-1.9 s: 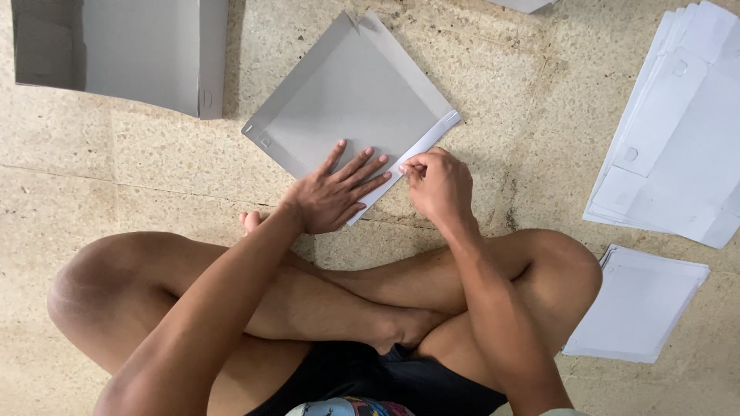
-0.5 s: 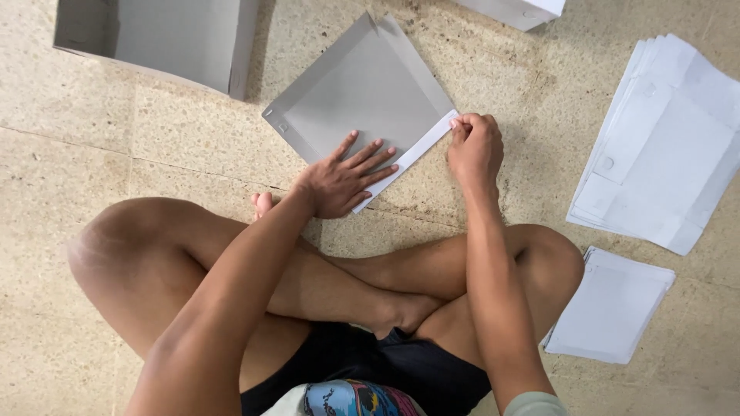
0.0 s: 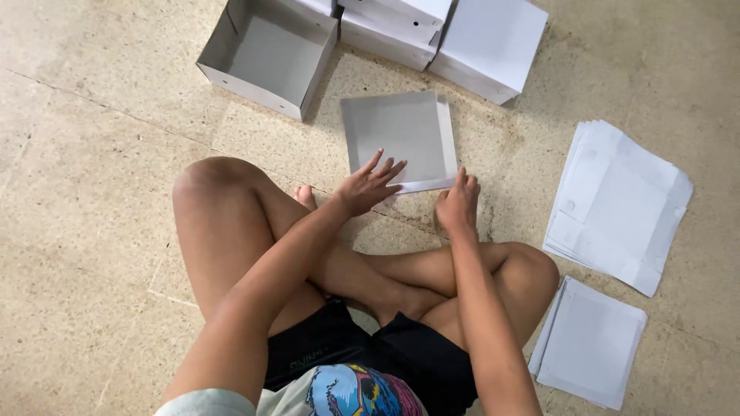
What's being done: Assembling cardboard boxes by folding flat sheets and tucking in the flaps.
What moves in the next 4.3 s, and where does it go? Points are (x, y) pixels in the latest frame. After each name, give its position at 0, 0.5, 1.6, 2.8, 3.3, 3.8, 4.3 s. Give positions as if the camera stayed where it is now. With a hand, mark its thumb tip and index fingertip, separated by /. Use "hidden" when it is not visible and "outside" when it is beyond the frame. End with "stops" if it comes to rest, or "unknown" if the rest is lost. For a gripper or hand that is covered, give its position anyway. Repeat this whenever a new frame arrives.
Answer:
grey and white cardboard box lid: (399, 141) (383, 131) (400, 107) (398, 102) (392, 98) stops
left hand: (373, 197)/(397, 184) (368, 195)/(384, 171) (405, 177)/(401, 160) (397, 173)/(404, 157) (394, 166)/(401, 156) (396, 168)/(409, 144) (398, 169)/(410, 144)
right hand: (446, 193)/(461, 170) (439, 190)/(453, 174) (419, 167)/(428, 158) (418, 148)/(446, 108) (414, 150)/(449, 97) (409, 141)/(432, 110) (414, 162)/(427, 126)

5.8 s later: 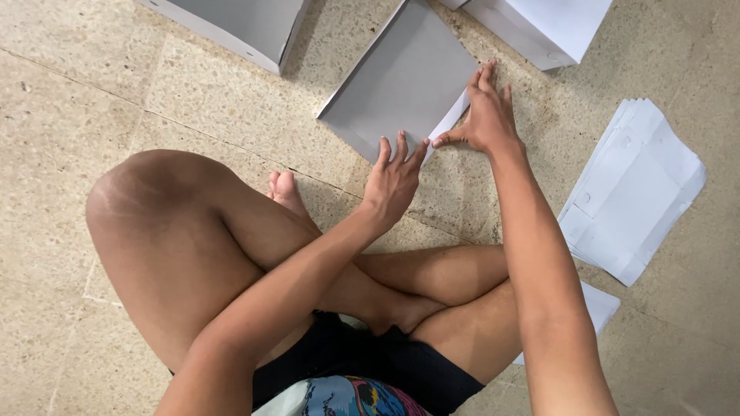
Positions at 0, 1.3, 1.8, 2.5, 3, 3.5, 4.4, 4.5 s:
grey and white cardboard box lid: (400, 84) (388, 94) (390, 89) (394, 91) (405, 112) (421, 140) (422, 132) (425, 131)
left hand: (400, 185)/(402, 167) (398, 176)/(414, 153) (401, 174)/(409, 150) (401, 179)/(410, 162) (415, 195)/(435, 156) (335, 169)/(355, 142) (323, 179)/(337, 158) (325, 177)/(335, 161)
right hand: (433, 143)/(479, 69) (431, 136)/(462, 91) (445, 111)/(476, 96) (454, 91)/(482, 91) (491, 183)/(476, 180) (456, 226)/(431, 198) (446, 218)/(445, 208) (450, 213)/(447, 207)

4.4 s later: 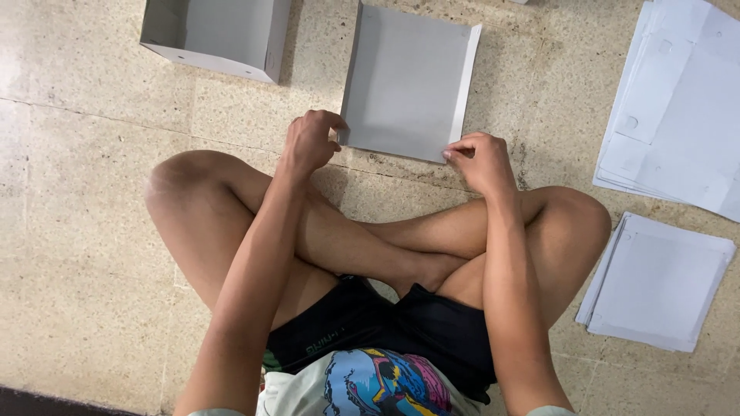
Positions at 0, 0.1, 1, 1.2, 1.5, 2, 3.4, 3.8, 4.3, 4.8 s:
grey and white cardboard box lid: (407, 83) (409, 81) (420, 73) (420, 72) (406, 74) (399, 70) (406, 60) (406, 64) (400, 64) (374, 77)
left hand: (334, 150)/(343, 129) (337, 148)/(343, 133) (356, 126)/(358, 124) (355, 114)/(358, 112) (343, 114)/(329, 88) (347, 122)/(333, 99) (351, 103)/(347, 87) (356, 114)/(342, 95) (353, 114)/(337, 91) (363, 145)/(369, 136)
right hand: (448, 157)/(445, 148) (449, 151)/(446, 146) (452, 153)/(456, 146) (455, 154)/(459, 145) (454, 142)/(459, 115) (449, 135)/(455, 123) (448, 124)/(462, 99) (443, 128)/(458, 105) (431, 134)/(446, 113) (411, 159)/(413, 148)

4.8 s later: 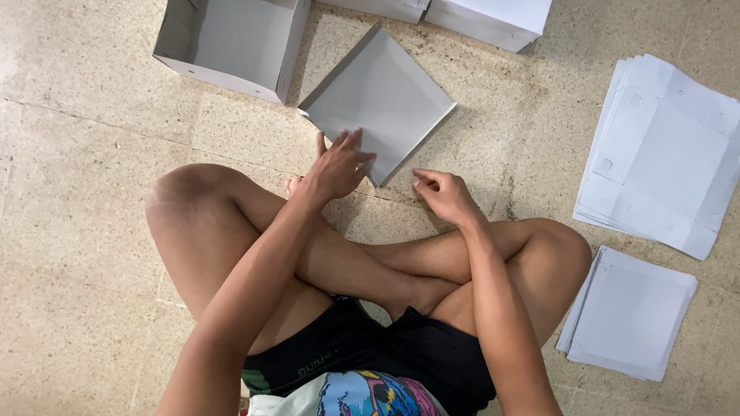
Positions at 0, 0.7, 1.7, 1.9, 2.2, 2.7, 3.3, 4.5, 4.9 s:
grey and white cardboard box lid: (377, 104) (374, 140) (375, 152) (377, 152) (373, 145) (378, 149) (355, 126) (411, 107) (407, 104)
left hand: (365, 167)/(370, 159) (354, 170)/(362, 147) (373, 205)/(375, 184) (360, 208)/(381, 170) (365, 207)/(384, 167) (374, 195)/(387, 164) (377, 195)/(399, 175) (353, 160)/(349, 133) (340, 143)/(340, 138)
right hand: (411, 183)/(412, 172) (435, 175)/(449, 164) (425, 168)/(429, 143) (426, 176)/(442, 152) (432, 172)/(441, 133) (439, 174)/(441, 147) (430, 176)/(417, 162) (455, 163)/(456, 159) (448, 166)/(451, 161)

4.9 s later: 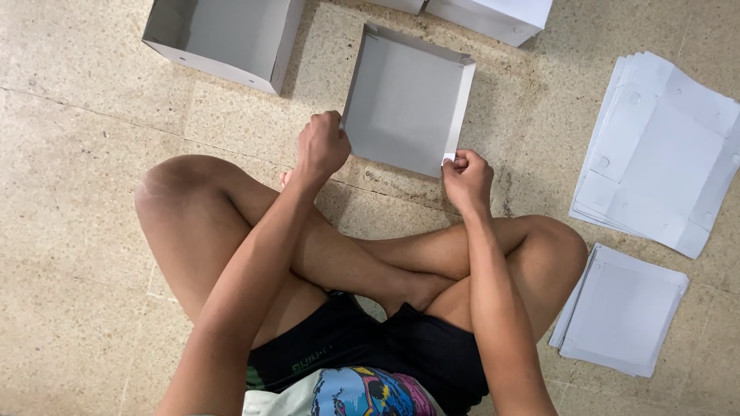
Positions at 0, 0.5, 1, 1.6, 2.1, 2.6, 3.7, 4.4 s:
grey and white cardboard box lid: (407, 101) (408, 100) (411, 87) (418, 87) (418, 88) (419, 89) (394, 215) (380, 189)
left hand: (338, 137)/(337, 133) (344, 142)/(341, 131) (363, 136)/(350, 121) (358, 130)/(352, 112) (361, 120)/(357, 100) (359, 127)/(358, 106) (402, 292)/(402, 289) (398, 264)/(404, 249)
right hand: (447, 165)/(449, 160) (438, 166)/(447, 155) (436, 154)/(459, 132) (452, 145)/(475, 125) (461, 144)/(469, 121) (467, 142)/(472, 120) (404, 271)/(424, 256) (419, 248)/(410, 257)

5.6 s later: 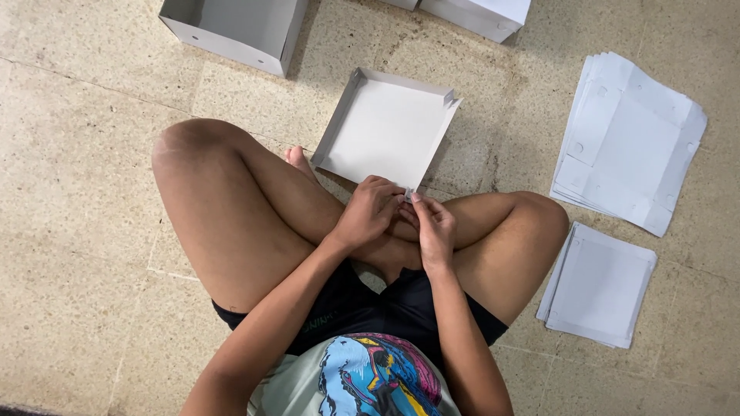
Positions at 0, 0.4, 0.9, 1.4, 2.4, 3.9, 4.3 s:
grey and white cardboard box lid: (386, 131) (385, 131) (384, 129) (381, 130) (376, 129) (416, 129) (426, 129)
left hand: (401, 198)/(406, 196) (401, 197)/(406, 195) (402, 198)/(406, 194) (397, 194)/(402, 193) (400, 195)/(404, 189) (366, 170)/(350, 152) (374, 172)/(365, 158)
right hand: (414, 197)/(411, 199) (416, 195)/(411, 197) (417, 195)/(411, 194) (411, 197)/(410, 196) (403, 206)/(404, 193) (470, 173)/(479, 156) (471, 178)/(478, 163)

